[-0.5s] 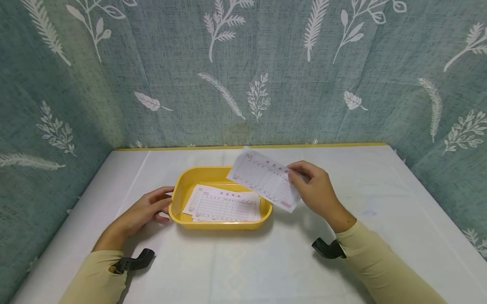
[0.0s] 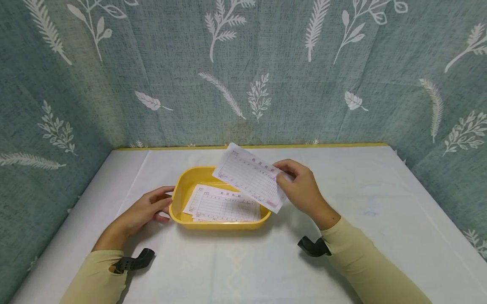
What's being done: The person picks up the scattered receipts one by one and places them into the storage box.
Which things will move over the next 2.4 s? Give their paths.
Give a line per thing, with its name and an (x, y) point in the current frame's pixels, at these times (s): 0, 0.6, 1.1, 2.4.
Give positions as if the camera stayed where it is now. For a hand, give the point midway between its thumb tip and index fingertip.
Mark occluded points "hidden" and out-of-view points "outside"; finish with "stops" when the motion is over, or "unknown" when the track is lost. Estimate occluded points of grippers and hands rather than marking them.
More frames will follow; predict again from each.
white paper receipt: (251, 177) (236, 180) (230, 181) (229, 199)
right hand: (268, 171) (254, 173) (246, 174) (241, 188)

